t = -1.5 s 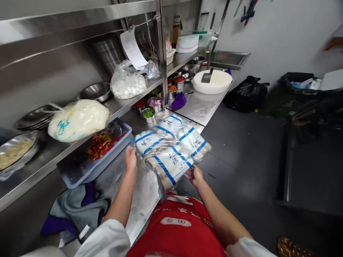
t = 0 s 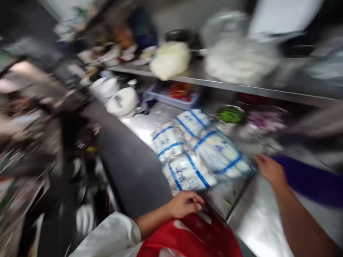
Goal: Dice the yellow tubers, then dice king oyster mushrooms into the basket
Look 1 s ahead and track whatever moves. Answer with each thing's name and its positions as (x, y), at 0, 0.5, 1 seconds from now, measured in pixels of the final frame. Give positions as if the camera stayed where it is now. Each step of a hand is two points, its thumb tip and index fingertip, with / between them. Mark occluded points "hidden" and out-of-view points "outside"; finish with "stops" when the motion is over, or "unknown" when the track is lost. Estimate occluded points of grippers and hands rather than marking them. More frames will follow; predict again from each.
large blue plastic bag of mushroom packs: (198, 151) (194, 147) (191, 143)
left hand: (199, 204)/(202, 203) (208, 233)/(209, 227) (215, 242)/(217, 239)

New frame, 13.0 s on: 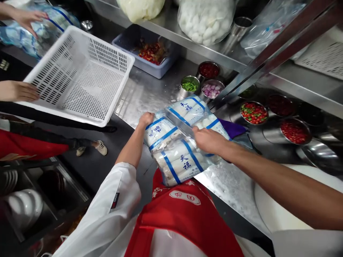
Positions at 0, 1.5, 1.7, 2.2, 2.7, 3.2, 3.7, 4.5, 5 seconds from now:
large blue plastic bag of mushroom packs: hidden (189, 139) (188, 138) (183, 136) (185, 133) (192, 133) (197, 141) (192, 139) (192, 139)
black-handled cleaver: (182, 125) (314, 202) stops
right hand: (201, 138)/(196, 134) (296, 208)/(302, 207) (259, 170)/(254, 163) (199, 133)/(203, 136) (205, 130)/(202, 131) (205, 160)/(206, 157) (229, 139)/(237, 145) (200, 155)/(201, 150) (208, 163)/(201, 166)

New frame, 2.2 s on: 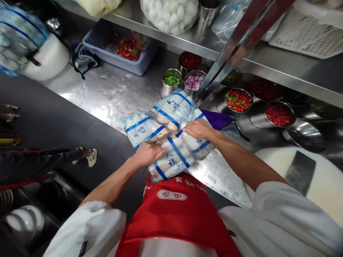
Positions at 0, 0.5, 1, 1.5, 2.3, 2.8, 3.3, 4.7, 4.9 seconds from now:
large blue plastic bag of mushroom packs: (167, 134) (169, 131) (176, 130) (181, 137) (177, 136) stops
blue-striped pack of king oyster mushrooms: (170, 158) (170, 158) (170, 158) (170, 158) (172, 164) (169, 162) (168, 163) (251, 158) (245, 161)
left hand: (164, 151)/(157, 155) (177, 148)/(174, 142) (191, 160)/(183, 160) (154, 198)/(146, 206) (184, 144)/(184, 147) unknown
right hand: (181, 129)/(187, 131) (186, 126)/(186, 127) (189, 156)/(191, 152) (215, 131)/(223, 135) (185, 152)/(186, 146) (195, 158)/(189, 161) (189, 152)/(187, 158) (303, 165)/(279, 154) (298, 168)/(275, 161)

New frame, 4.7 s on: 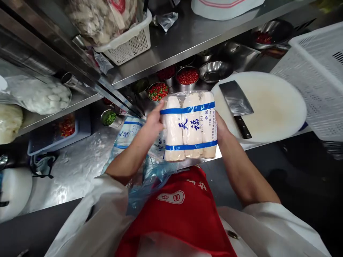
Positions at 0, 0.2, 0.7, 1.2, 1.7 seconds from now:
blue-striped pack of king oyster mushrooms: (189, 126) (196, 127) (192, 127) stops
blue-striped pack of king oyster mushrooms: (158, 146) (158, 146) (160, 139) (158, 144) (160, 145)
right hand: (206, 107)/(193, 112) (214, 106)/(206, 112) (155, 160)/(152, 151) (151, 133)/(154, 131) (150, 131)/(158, 130)

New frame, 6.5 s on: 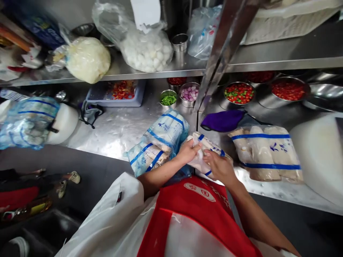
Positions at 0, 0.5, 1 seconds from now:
blue-striped pack of king oyster mushrooms: (268, 153) (268, 153) (277, 152)
right hand: (208, 155)/(203, 152) (254, 161)/(251, 158) (262, 144)/(251, 139)

